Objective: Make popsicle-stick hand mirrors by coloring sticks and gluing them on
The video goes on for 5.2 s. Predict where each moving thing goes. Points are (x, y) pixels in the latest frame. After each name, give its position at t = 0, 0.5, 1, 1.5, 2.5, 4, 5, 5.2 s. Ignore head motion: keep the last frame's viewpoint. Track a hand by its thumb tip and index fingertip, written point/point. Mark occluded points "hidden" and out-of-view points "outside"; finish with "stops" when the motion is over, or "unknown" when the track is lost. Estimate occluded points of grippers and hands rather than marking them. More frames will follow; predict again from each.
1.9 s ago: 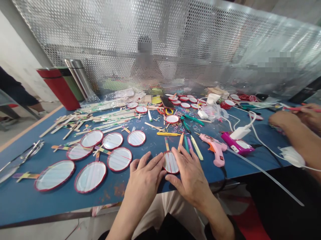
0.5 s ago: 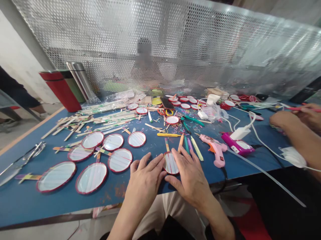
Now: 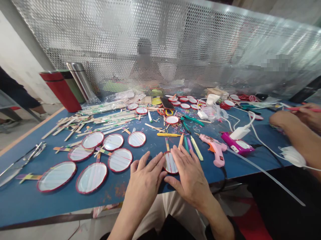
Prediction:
right hand: (164, 176)/(171, 150) (162, 181)/(165, 153) (162, 180)/(167, 150) stops

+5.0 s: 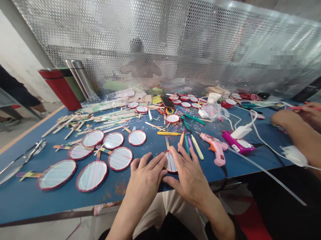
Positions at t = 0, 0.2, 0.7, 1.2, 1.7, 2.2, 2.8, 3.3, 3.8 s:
right hand: (164, 174)/(170, 148) (164, 175)/(170, 148) (168, 174)/(177, 146) (167, 172)/(176, 146) (167, 172)/(175, 147) (167, 172)/(175, 147) (166, 173)/(174, 147) stops

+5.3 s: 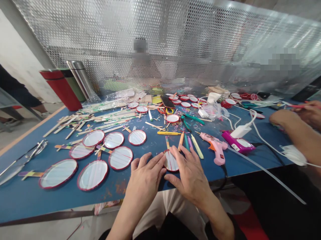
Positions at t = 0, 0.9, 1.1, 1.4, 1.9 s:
left hand: (162, 167)/(166, 158) (162, 168)/(167, 158) (160, 166)/(164, 154) (152, 163)/(156, 149) (153, 164)/(155, 149)
right hand: (164, 174)/(172, 148) (164, 175)/(173, 147) (164, 175)/(169, 149) (163, 181)/(165, 153) (162, 181)/(163, 155)

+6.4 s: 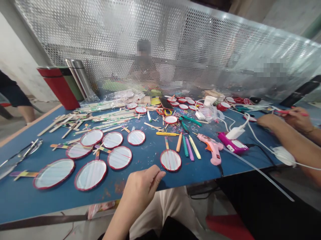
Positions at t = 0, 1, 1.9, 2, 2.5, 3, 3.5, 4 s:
left hand: (161, 171)/(155, 185) (159, 172)/(164, 168) (160, 171)/(165, 166) (160, 171)/(165, 167) (158, 168)/(164, 168) (161, 178)/(154, 196) (167, 191)/(162, 183) (178, 226)/(168, 206)

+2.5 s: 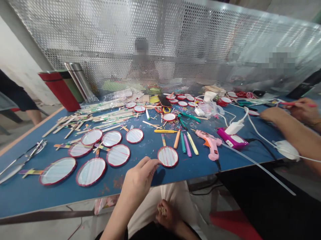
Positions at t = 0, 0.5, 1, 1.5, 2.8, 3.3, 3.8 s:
crumpled beige tissue: (163, 210) (165, 211) (165, 209) hidden (160, 188) (160, 192) (142, 165)
left hand: (154, 164)/(161, 164) (155, 173)/(150, 190) (161, 186)/(157, 178) (169, 217)/(163, 200) (160, 181)/(155, 186) (160, 183)/(154, 190) (139, 161)/(140, 157)
right hand: (153, 211)/(155, 211) (154, 206)/(153, 208) (158, 205)/(158, 210) (158, 221)/(156, 225) unknown

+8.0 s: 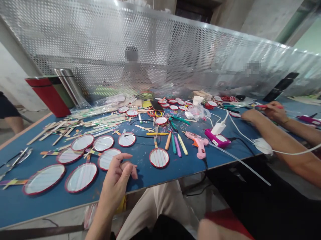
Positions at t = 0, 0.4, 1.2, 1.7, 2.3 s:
crumpled beige tissue: hidden (217, 194) (177, 116) hidden hidden
left hand: (130, 162)/(131, 157) (131, 162)/(131, 157) (143, 168)/(144, 175) (143, 169)/(144, 177) (144, 170)/(145, 177)

